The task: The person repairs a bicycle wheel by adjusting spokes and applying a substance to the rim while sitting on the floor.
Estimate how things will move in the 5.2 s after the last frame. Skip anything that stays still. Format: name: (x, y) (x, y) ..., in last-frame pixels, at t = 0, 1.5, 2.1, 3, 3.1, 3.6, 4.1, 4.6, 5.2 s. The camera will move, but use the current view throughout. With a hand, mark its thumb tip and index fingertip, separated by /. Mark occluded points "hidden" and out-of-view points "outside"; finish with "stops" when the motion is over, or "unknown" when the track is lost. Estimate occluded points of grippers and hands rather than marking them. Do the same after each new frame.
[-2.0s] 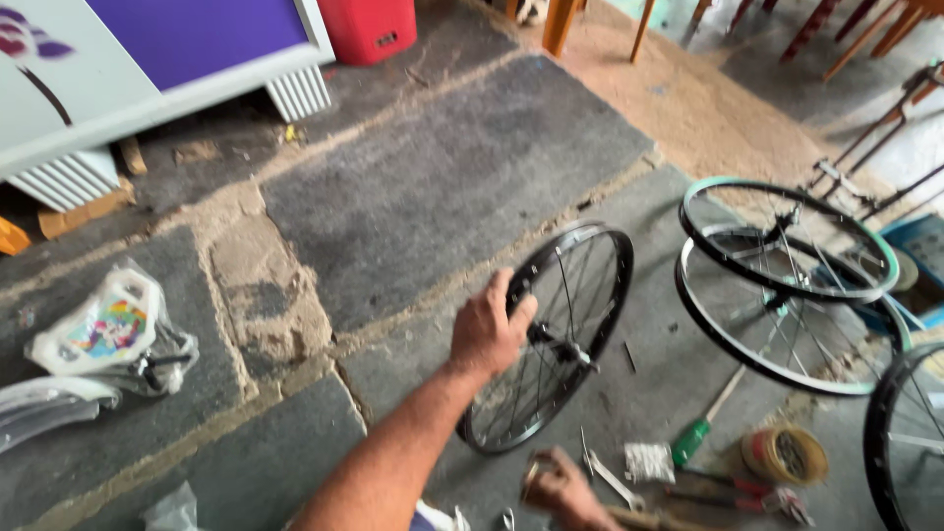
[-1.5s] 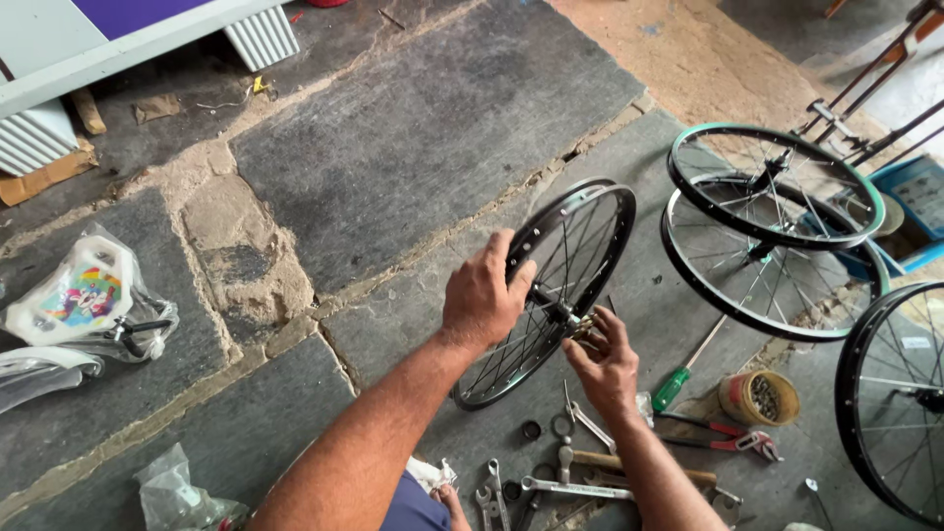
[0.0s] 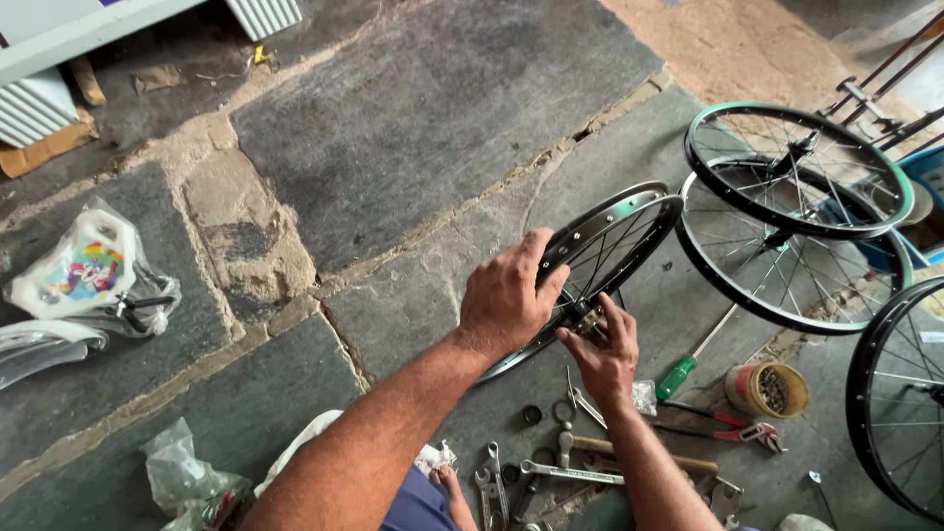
small black-rimmed spoked bicycle wheel: (572, 289) (562, 287) (567, 288) (561, 292) (561, 294) (565, 296) (551, 295) (417, 314) (437, 313)
brass-coloured freewheel sprocket: (590, 320) (578, 311) (580, 313) (572, 317) (573, 318) (574, 321) (555, 312) (441, 308) (456, 307)
small clear packet of metal parts: (643, 395) (643, 395) (643, 395) (643, 395) (643, 395) (643, 395) (643, 395) (601, 389) (641, 387)
left hand: (566, 268)/(550, 234) (554, 261)/(538, 231) (557, 264)/(539, 234) (549, 271)/(534, 241) (549, 273)/(534, 245) (551, 273)/(536, 246) (536, 256)/(520, 238) (326, 312)/(326, 321) (353, 323)/(321, 308)
right hand: (561, 334)/(601, 295) (579, 324)/(610, 300) (567, 329)/(609, 297) (581, 323)/(606, 301) (579, 326)/(601, 305) (565, 335)/(601, 303) (622, 406)/(622, 385) (617, 424)/(600, 410) (649, 407)/(655, 400)

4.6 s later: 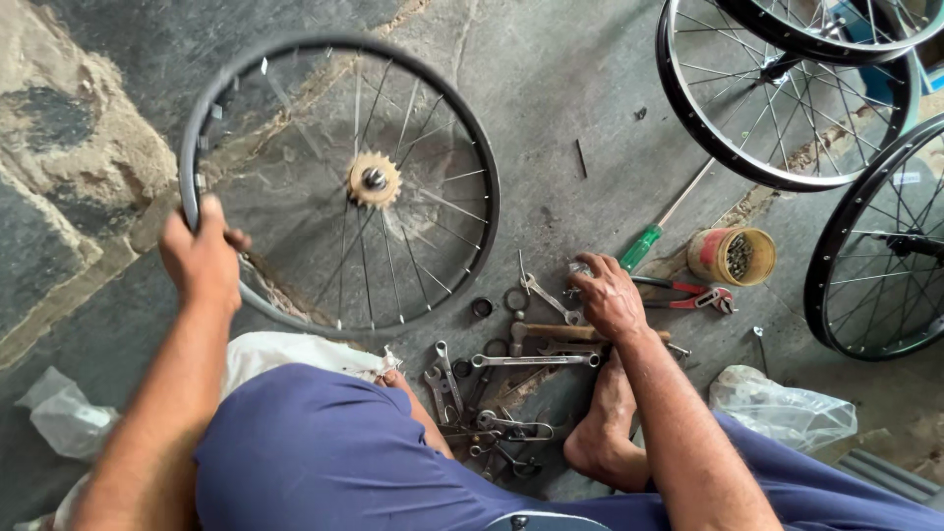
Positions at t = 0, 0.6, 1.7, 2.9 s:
small black-rimmed spoked bicycle wheel: (345, 184) (371, 181) (368, 191) (368, 191)
brass-coloured freewheel sprocket: (373, 180) (395, 176) (376, 194) (376, 194)
small clear packet of metal parts: (580, 271) (630, 273) (610, 372) (568, 369)
left hand: (211, 195)/(216, 206) (256, 206)/(202, 189) (551, 265)/(555, 217) (537, 276)/(544, 237)
right hand: (587, 293)/(570, 280) (623, 273)/(630, 266) (577, 320)/(570, 289) (587, 279)/(590, 271)

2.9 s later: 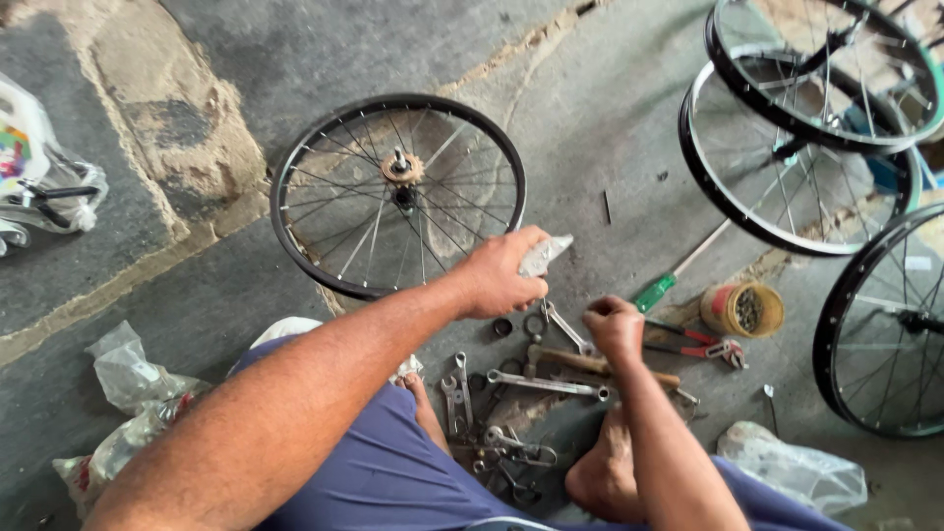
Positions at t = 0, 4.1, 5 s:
small black-rimmed spoked bicycle wheel: (398, 196) (398, 196) (378, 173)
left hand: (539, 286)/(549, 255) (254, 395)/(240, 378) (304, 232)/(281, 215)
right hand: (588, 315)/(591, 308) (540, 313)/(535, 290) (669, 334)/(663, 285)

